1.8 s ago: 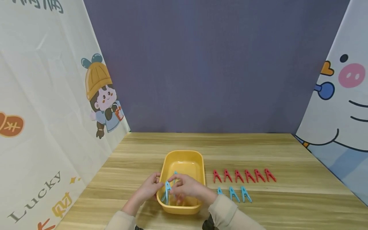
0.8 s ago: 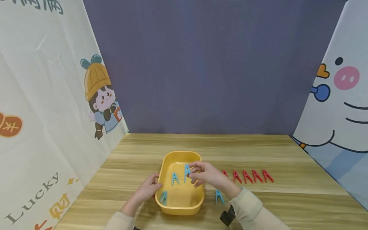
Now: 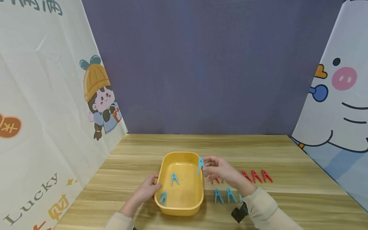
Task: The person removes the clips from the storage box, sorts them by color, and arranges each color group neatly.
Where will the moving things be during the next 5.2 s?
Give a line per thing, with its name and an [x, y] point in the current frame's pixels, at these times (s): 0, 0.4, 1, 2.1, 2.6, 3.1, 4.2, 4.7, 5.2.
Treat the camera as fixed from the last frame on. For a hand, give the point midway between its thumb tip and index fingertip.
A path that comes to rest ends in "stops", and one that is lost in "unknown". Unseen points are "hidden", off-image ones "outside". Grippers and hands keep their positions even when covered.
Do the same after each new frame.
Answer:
blue clothespin: [201, 164] [206, 163] [216, 161] [233, 164] [239, 165] [244, 167] [253, 176] [253, 181] [253, 185]
right hand: [203, 166] [209, 165] [219, 163] [237, 165] [242, 167] [248, 168] [256, 178] [258, 184] [258, 187]

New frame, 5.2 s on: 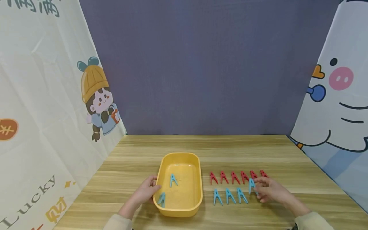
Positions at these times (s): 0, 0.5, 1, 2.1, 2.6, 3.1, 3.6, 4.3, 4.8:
blue clothespin: [252, 185] [252, 188] [253, 193] stops
right hand: [257, 187] [257, 190] [257, 195] [255, 185] [251, 175] [242, 167] [235, 162] [217, 157] [207, 157]

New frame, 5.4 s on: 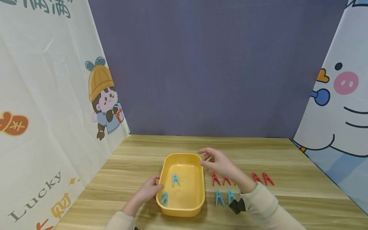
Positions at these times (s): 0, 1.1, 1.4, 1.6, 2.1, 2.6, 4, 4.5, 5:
right hand: [200, 159] [179, 168] [177, 172] [175, 174] [170, 181] [168, 186] [164, 199] [163, 202] [163, 199]

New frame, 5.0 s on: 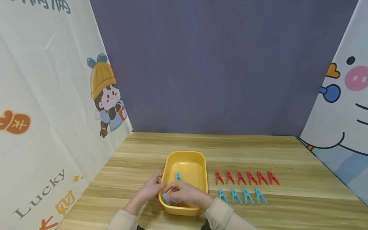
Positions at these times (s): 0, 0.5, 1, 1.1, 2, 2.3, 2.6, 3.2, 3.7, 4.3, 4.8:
blue clothespin: [167, 198] [171, 190] [178, 185] [179, 184] [196, 176] [202, 175] [212, 173] [223, 169] [232, 167] [241, 165] [249, 165]
right hand: [165, 197] [169, 187] [176, 183] [178, 182] [195, 173] [202, 172] [211, 170] [223, 165] [232, 163] [242, 161] [249, 160]

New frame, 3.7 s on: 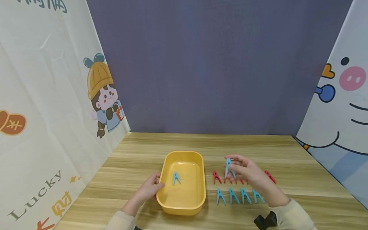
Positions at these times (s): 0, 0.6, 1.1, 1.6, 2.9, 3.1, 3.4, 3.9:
blue clothespin: [229, 167] [239, 165] [246, 164] [253, 164] [265, 171] [266, 172] [268, 174] [271, 179]
right hand: [229, 162] [239, 160] [247, 159] [254, 160] [266, 166] [267, 168] [269, 171] [272, 177]

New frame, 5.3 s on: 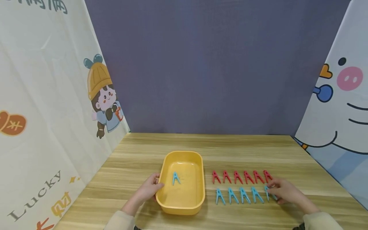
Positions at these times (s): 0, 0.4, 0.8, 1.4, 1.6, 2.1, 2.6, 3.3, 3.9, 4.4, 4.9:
right hand: [271, 191] [270, 193] [270, 187] [259, 174] [255, 170] [242, 158] [227, 152] [203, 148] [185, 157] [177, 164] [174, 168]

